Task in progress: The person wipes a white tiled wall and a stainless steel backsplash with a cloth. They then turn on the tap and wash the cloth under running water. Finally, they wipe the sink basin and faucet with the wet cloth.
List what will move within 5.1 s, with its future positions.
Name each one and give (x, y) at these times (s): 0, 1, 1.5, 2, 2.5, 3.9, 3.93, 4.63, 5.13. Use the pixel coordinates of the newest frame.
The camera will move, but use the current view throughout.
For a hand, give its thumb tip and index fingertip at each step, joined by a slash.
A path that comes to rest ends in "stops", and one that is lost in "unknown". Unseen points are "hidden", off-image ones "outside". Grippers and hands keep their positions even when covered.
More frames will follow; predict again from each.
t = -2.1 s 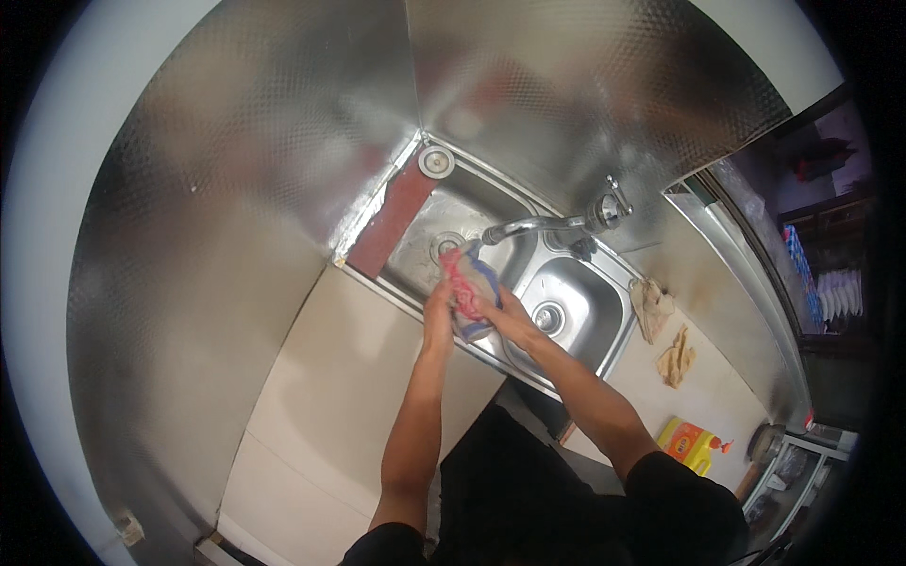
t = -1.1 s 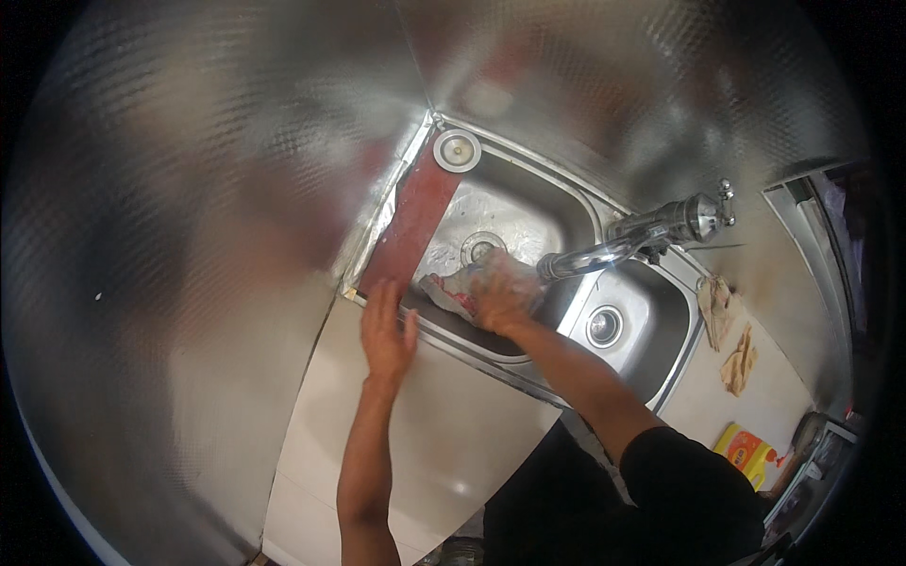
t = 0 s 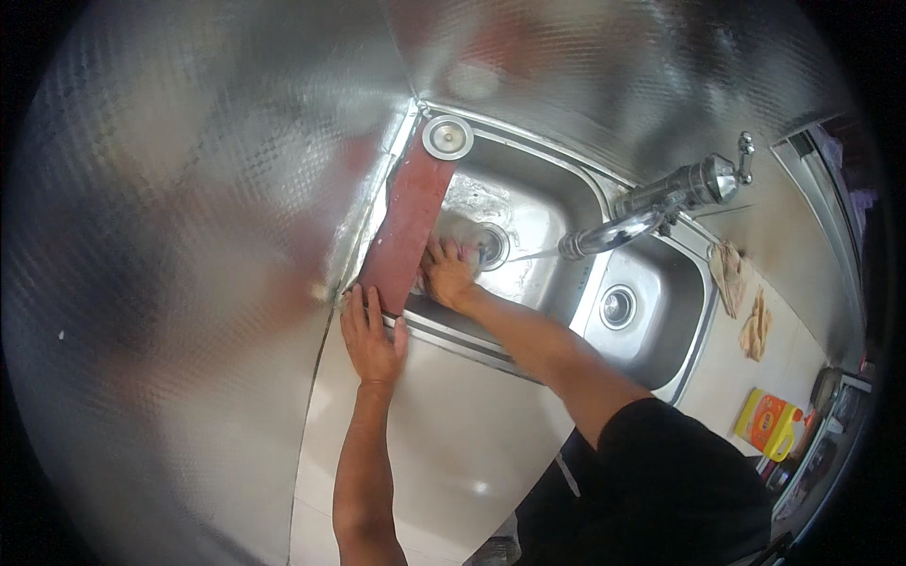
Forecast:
gray cloth with pink and blue stripes: (459, 241) (448, 224) (438, 249) (486, 232) (470, 204) (429, 282) (426, 290) (422, 294) (442, 318)
small metal sink strainer: hidden (430, 279) (469, 276) (525, 241) stops
left hand: (396, 322)/(369, 291) (392, 321)/(366, 290) (378, 323)/(350, 294) (396, 317)/(373, 286) (399, 321)/(371, 289) (387, 308)/(366, 279) (388, 305)/(368, 276) (373, 310)/(362, 279) (375, 309)/(372, 284)
right hand: (432, 273)/(432, 258) (449, 223)/(460, 215) (415, 254)/(421, 234) (436, 236)/(442, 208) (416, 218)/(422, 197) (419, 276)/(427, 261) (409, 267)/(418, 250) (422, 314)/(428, 310) (442, 357)/(449, 340)

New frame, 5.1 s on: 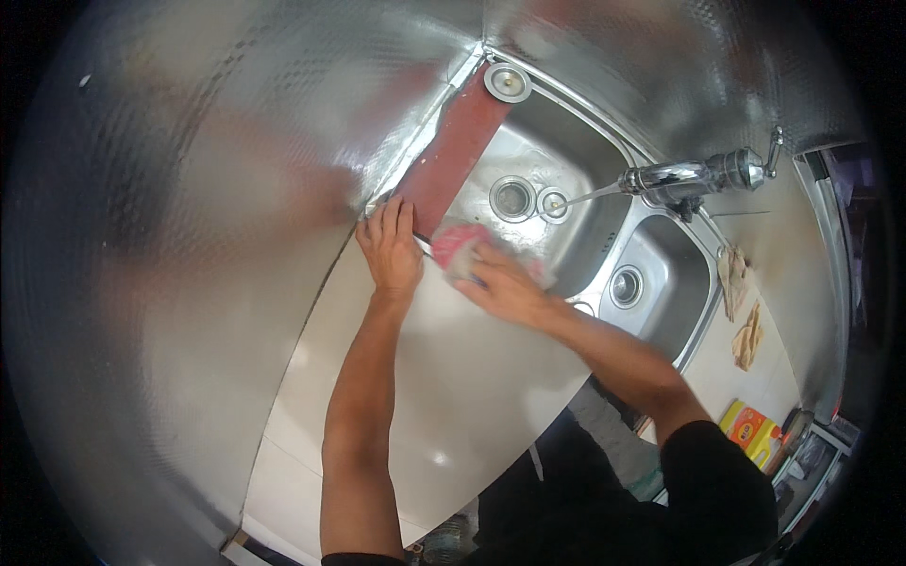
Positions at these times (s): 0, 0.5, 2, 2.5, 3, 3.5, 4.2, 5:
gray cloth with pink and blue stripes: (470, 252) (485, 261) (463, 149) (480, 117) (454, 151) (463, 140) (478, 124) (497, 231)
left hand: (402, 231)/(406, 204) (403, 244)/(405, 214) (411, 243)/(410, 218) (411, 245)/(410, 223) (406, 245)/(406, 225) (409, 244)/(408, 225) (408, 248)/(406, 228) (502, 108)/(509, 77)
right hand: (464, 291)/(471, 277) (483, 297)/(488, 280) (435, 204)/(441, 189) (451, 151)/(464, 130) (429, 199)/(436, 178) (445, 175)/(445, 157) (450, 166)/(462, 148) (530, 242)/(530, 236)

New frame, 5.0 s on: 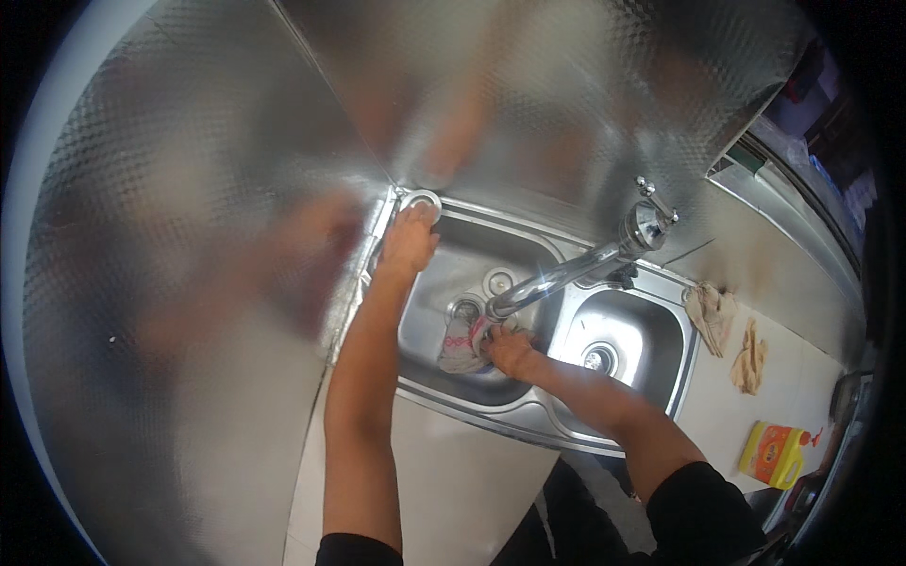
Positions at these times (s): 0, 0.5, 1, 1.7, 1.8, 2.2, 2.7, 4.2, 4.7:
gray cloth with pink and blue stripes: (463, 344) (490, 288) (484, 282) (478, 279) (476, 284) (480, 278) (475, 280) (491, 299) (422, 273)
round metal drain cover: (420, 207) (382, 305) (368, 314) stops
left hand: (433, 238)/(433, 206) (393, 328)/(388, 311) (398, 344)/(377, 319) (402, 340)/(380, 316) (399, 346)/(378, 322) (403, 339)/(382, 318) (400, 345)/(379, 321) (603, 329)/(607, 270) (395, 357)/(370, 336)
right hand: (494, 348)/(496, 341) (515, 238)/(518, 225) (526, 278)/(514, 256) (480, 235)/(473, 211) (493, 244)/(486, 222) (473, 229)/(470, 208) (474, 241)/(470, 216) (532, 301)/(532, 279) (433, 243)/(436, 230)

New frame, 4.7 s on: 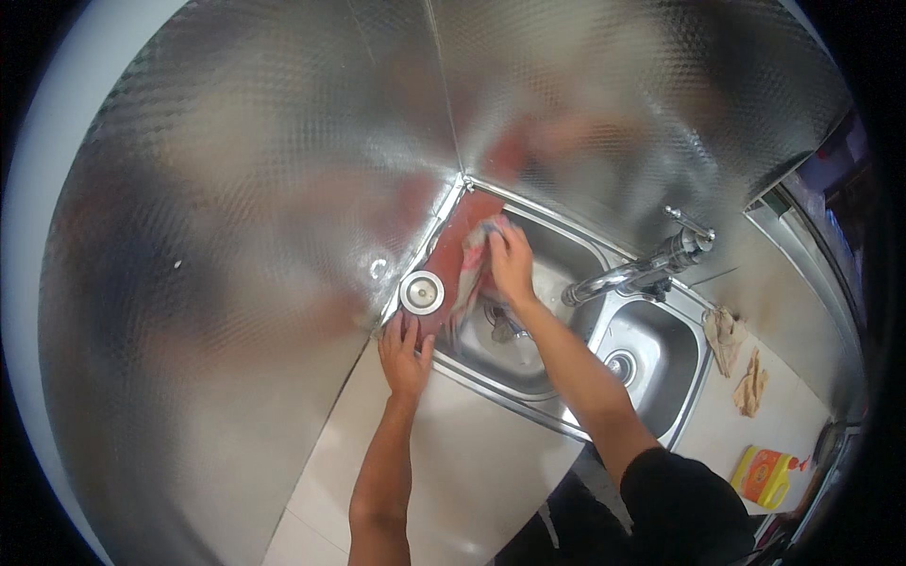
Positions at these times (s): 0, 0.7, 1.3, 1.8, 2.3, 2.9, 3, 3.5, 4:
gray cloth with pink and blue stripes: (474, 262) (498, 237) (504, 225) (488, 288) (508, 277) (508, 277) (504, 298) (542, 306) (526, 324)
left hand: (433, 341)/(413, 317) (438, 343)/(423, 319) (438, 341)/(423, 316) (428, 346)/(414, 320) (430, 346)/(416, 318) (433, 342)/(421, 315) (432, 342)/(421, 315) (500, 358)/(484, 334) (504, 300)/(503, 308)
right hand: (490, 235)/(494, 223) (448, 250)/(452, 225) (467, 217)/(472, 197) (499, 299)/(494, 282) (483, 305)/(477, 288) (510, 300)/(518, 271) (515, 304)/(521, 277) (547, 305)/(560, 285) (546, 291)/(522, 302)

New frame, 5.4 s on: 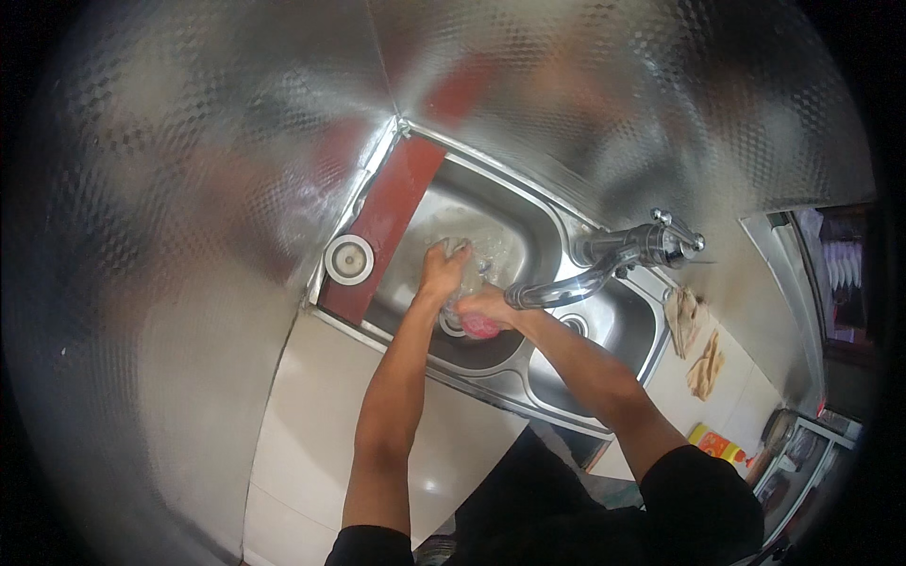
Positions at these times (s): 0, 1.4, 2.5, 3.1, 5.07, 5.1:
gray cloth with pink and blue stripes: (471, 300) (482, 304) (495, 295) (464, 303) (478, 305) (477, 305)
chrome faucet lever: (677, 229) (677, 229) (641, 183) (643, 231) (688, 241) (688, 241)
left hand: (469, 246)/(466, 245) (460, 283)/(463, 283) (464, 280)/(486, 265) (442, 272)/(459, 261) (429, 292)/(430, 283) (421, 297)/(421, 288)
right hand: (453, 306)/(456, 297) (507, 279)/(502, 281) (622, 187)/(622, 168) (628, 227)/(630, 219) (534, 297)/(527, 290) (529, 302)/(523, 298)

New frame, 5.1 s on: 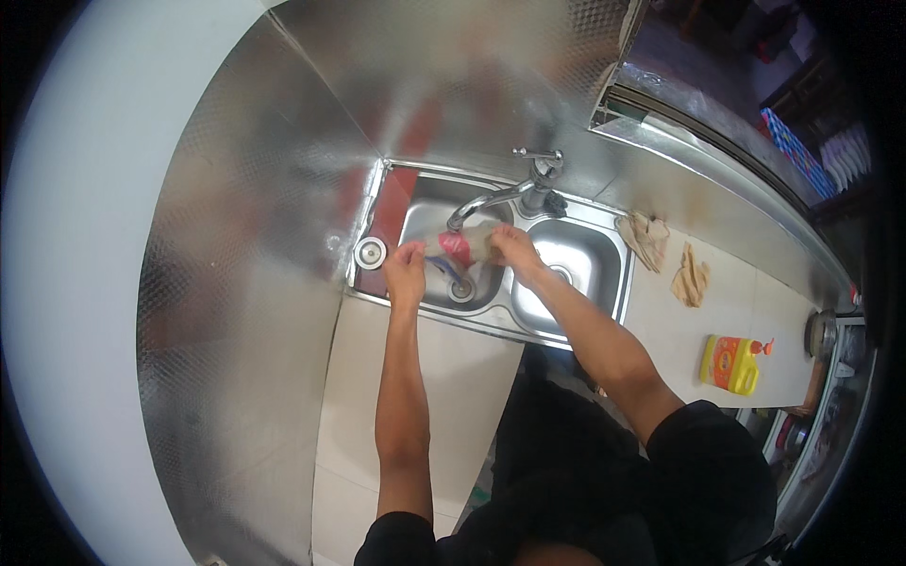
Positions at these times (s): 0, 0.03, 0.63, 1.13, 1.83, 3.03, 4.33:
gray cloth with pink and blue stripes: (456, 250) (455, 251) (458, 263) (399, 206) (399, 213) (417, 272) (462, 293)
round metal drain cover: (371, 253) (371, 253) (371, 253) (371, 253) (371, 253) (371, 253) (408, 270)
left hand: (422, 248)/(422, 243) (418, 253)/(418, 249) (425, 262)/(439, 255) (384, 193)/(379, 181) (401, 213)/(403, 195) (404, 292)/(401, 281) (409, 297)/(408, 283)
right hand: (491, 236)/(487, 234) (488, 239)/(485, 240) (449, 273)/(442, 266) (491, 322)/(480, 303) (494, 346)/(490, 337) (409, 276)/(412, 271) (469, 302)/(468, 290)

